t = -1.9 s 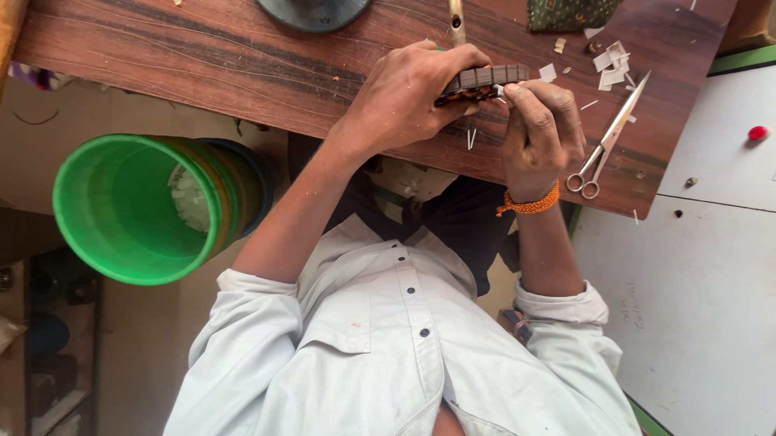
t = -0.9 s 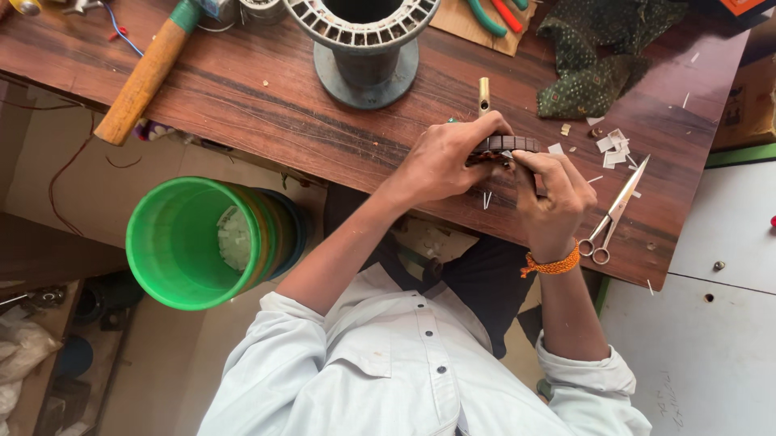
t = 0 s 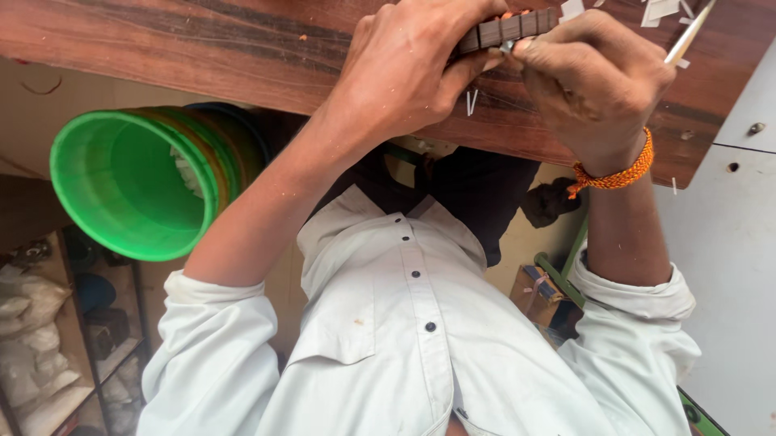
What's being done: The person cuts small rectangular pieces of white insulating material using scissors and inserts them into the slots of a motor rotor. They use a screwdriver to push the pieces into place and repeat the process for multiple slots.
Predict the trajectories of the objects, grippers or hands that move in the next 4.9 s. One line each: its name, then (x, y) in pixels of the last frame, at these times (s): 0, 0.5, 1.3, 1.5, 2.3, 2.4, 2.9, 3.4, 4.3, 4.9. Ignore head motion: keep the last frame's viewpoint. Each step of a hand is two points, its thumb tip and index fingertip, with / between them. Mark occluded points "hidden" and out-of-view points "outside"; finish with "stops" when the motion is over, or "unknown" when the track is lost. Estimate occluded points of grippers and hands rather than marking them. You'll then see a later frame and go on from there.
motor rotor with copper windings: (503, 30) (520, 26) (522, 20) (527, 13) outside outside (488, 2) (490, 19) (487, 20) (497, 27)
small folded white insulation piece: (507, 47) (520, 45) (529, 42) (535, 37) (557, 20) (524, 25) (508, 39) (492, 54) (513, 25) (511, 37)
left hand: (492, 59)/(496, 13) (509, 50)/(500, 12) (516, 42)/(491, 27) (510, 42)/(490, 17) (478, 29)/outside (479, 8)/outside (477, 27)/outside (483, 39)/outside (481, 31)/outside (500, 39)/outside
right hand: (526, 44)/(526, 47) (534, 40)/(534, 48) (539, 32)/(540, 34) (542, 29)/(539, 35) (568, 20)/(590, 1) (540, 18)/(547, 17) (500, 38)/(508, 41) (504, 50)/(510, 51) (525, 27)/(534, 27) (533, 46)/(529, 33)

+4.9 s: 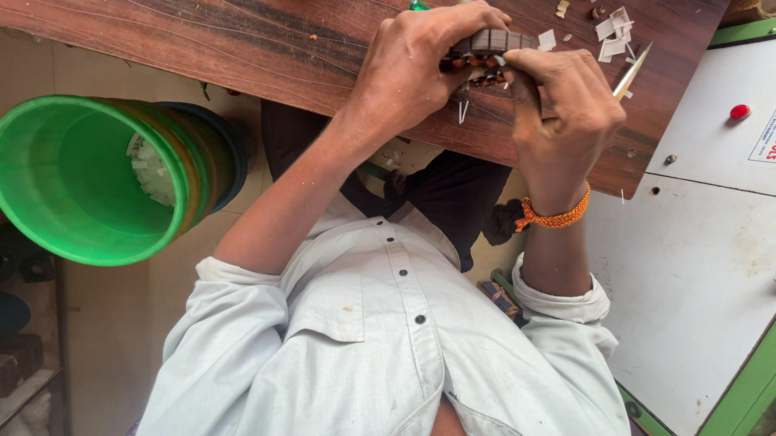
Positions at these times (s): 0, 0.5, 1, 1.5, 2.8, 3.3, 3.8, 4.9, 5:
motor rotor with copper windings: (485, 51) (484, 54) (498, 51) (512, 47) (500, 62) (469, 68) (463, 97) (462, 123) (463, 123)
small folded white insulation piece: (500, 59) (493, 66) (501, 66) (512, 62) hidden (469, 83) (461, 113) hidden hidden
left hand: (485, 62)/(502, 24) (468, 75)/(496, 28) (490, 73)/(512, 24) (497, 67)/(509, 24) (490, 80)/(511, 40) (475, 94)/(468, 26) (464, 116)/(448, 75) (460, 158)/(463, 118) (462, 158)/(463, 119)
right hand: (516, 69)/(516, 56) (505, 66)/(512, 62) (516, 69)/(510, 74) (523, 63)/(522, 58) (504, 92)/(510, 78) (462, 90)/(488, 46) (454, 116)/(479, 81) (460, 148)/(482, 111) (462, 147)/(480, 116)

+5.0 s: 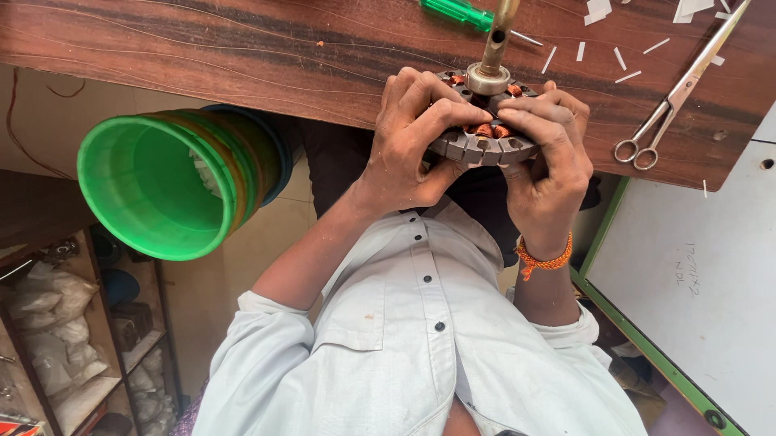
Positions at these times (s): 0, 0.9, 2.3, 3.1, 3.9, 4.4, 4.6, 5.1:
motor rotor with copper windings: (485, 122) (504, 84) (510, 38) (480, 114) (464, 63) outside (420, 7) (437, 12)
left hand: (486, 161)/(483, 120) (497, 108)/(485, 68) unknown
right hand: (483, 151)/(506, 112) (510, 101)/(547, 67) (529, 52)/(547, 57) (481, 129)/(502, 103) (481, 71)/(479, 50) (743, 39)/(764, 20) outside (587, 73)/(629, 29)

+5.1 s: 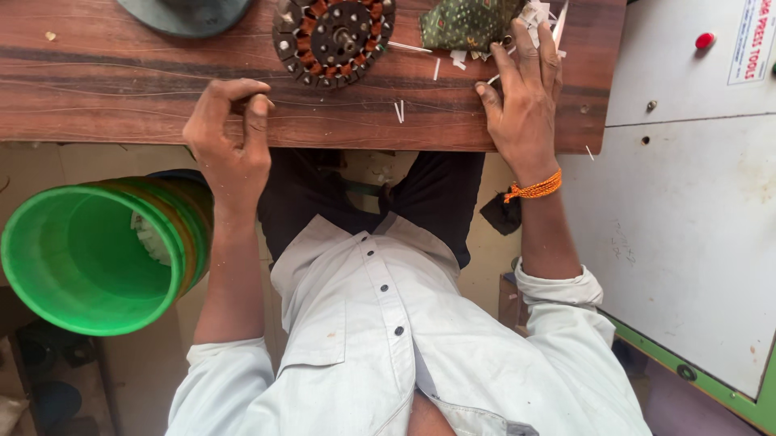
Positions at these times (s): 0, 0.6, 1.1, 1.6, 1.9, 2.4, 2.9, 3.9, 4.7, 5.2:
steel scissors: (558, 30) (558, 30) (558, 30) (558, 30) (558, 30) (558, 30) (525, 85) (413, 174) (424, 180) (406, 172)
white insulation rectangle: hidden hidden (471, 125) (480, 179) (435, 182) (404, 182) (377, 167) (386, 160) (406, 135) (390, 128)
small bunch of white insulation pieces: hidden (464, 27) (454, 100) stops
dark green dotted cloth: (470, 22) outside stops
left hand: (264, 92)/(263, 90) (465, 116)/(487, 97) (402, 185)/(405, 179) (457, 174)/(461, 159) (426, 196)/(432, 176) (414, 185)/(403, 175) (386, 171)/(383, 167) (383, 158)/(387, 149) (401, 130)/(406, 123) (386, 118)/(388, 116)
right hand: (475, 85)/(494, 47) (467, 59)/(474, 21) (462, 156)/(480, 130) (484, 177)/(485, 171) (438, 181)/(442, 178) (490, 148)/(495, 150) (510, 135)/(530, 119) (393, 215)/(389, 197) (411, 259)/(390, 213) (405, 256)/(389, 217)

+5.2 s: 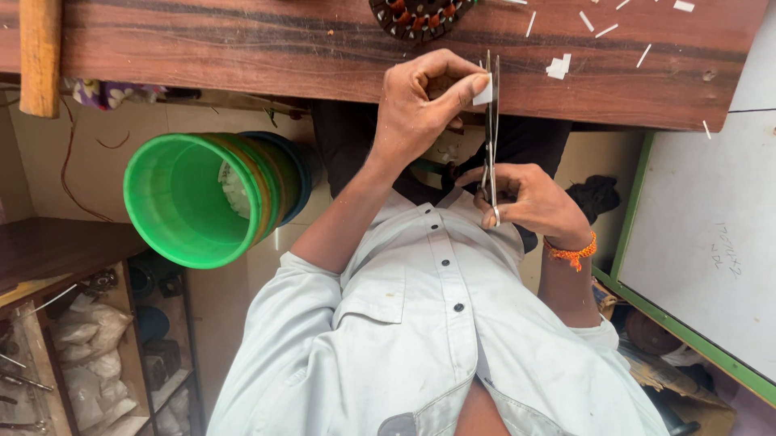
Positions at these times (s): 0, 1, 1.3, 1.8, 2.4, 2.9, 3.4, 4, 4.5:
steel scissors: (491, 139) (536, 104) (510, 113) (525, 153) (553, 138) (579, 118) (546, 100) (542, 70) (600, 114)
white insulation rectangle: (483, 90) (448, 124) (437, 151) (458, 182) (476, 174) (439, 120) (458, 117) (394, 63) (463, 73)
left hand: (481, 79)/(482, 78) (448, 128)/(444, 86) (441, 158)/(441, 144) (462, 186)/(462, 178) (462, 169)/(463, 162) (444, 110)/(445, 108) (455, 115)/(462, 107) (387, 57)/(390, 59) (457, 66)/(461, 52)
right hand: (477, 227)/(463, 187) (488, 134)/(493, 99) (449, 154)/(454, 130) (462, 187)/(471, 158) (478, 173)/(487, 152) (508, 146)/(517, 124) (483, 146)/(489, 122) (514, 113)/(512, 92) (548, 181)/(549, 130)

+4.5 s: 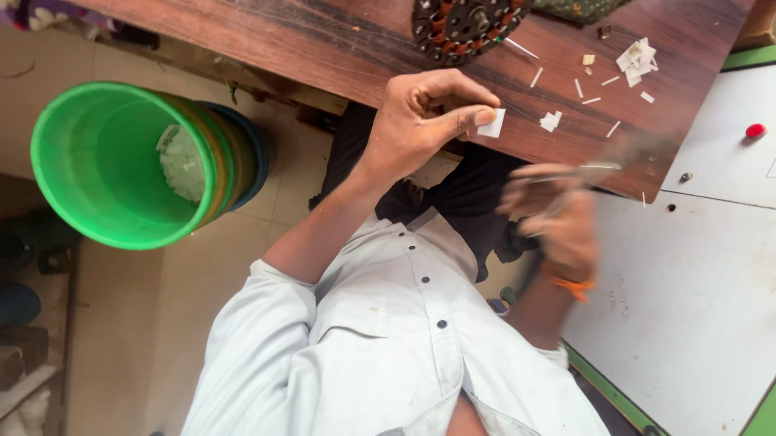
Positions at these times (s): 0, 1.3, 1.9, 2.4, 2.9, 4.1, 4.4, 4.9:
steel scissors: (576, 182) (471, 169) (459, 168) (459, 175) (591, 180) (454, 188) stops
white insulation rectangle: (491, 122) (470, 127) (458, 126) (455, 126) (474, 149) (461, 145) stops
left hand: (488, 115)/(493, 103) (470, 117)/(471, 112) (459, 114)/(458, 114) (458, 114)/(458, 114) (464, 142)/(460, 140) (454, 138)/(459, 134) stops
right hand: (522, 230)/(528, 184) (451, 261)/(426, 206) (440, 256)/(429, 223) (441, 255)/(436, 234) (503, 162)/(523, 144) (437, 269)/(424, 217) (437, 267)/(425, 222) (436, 265)/(427, 227)

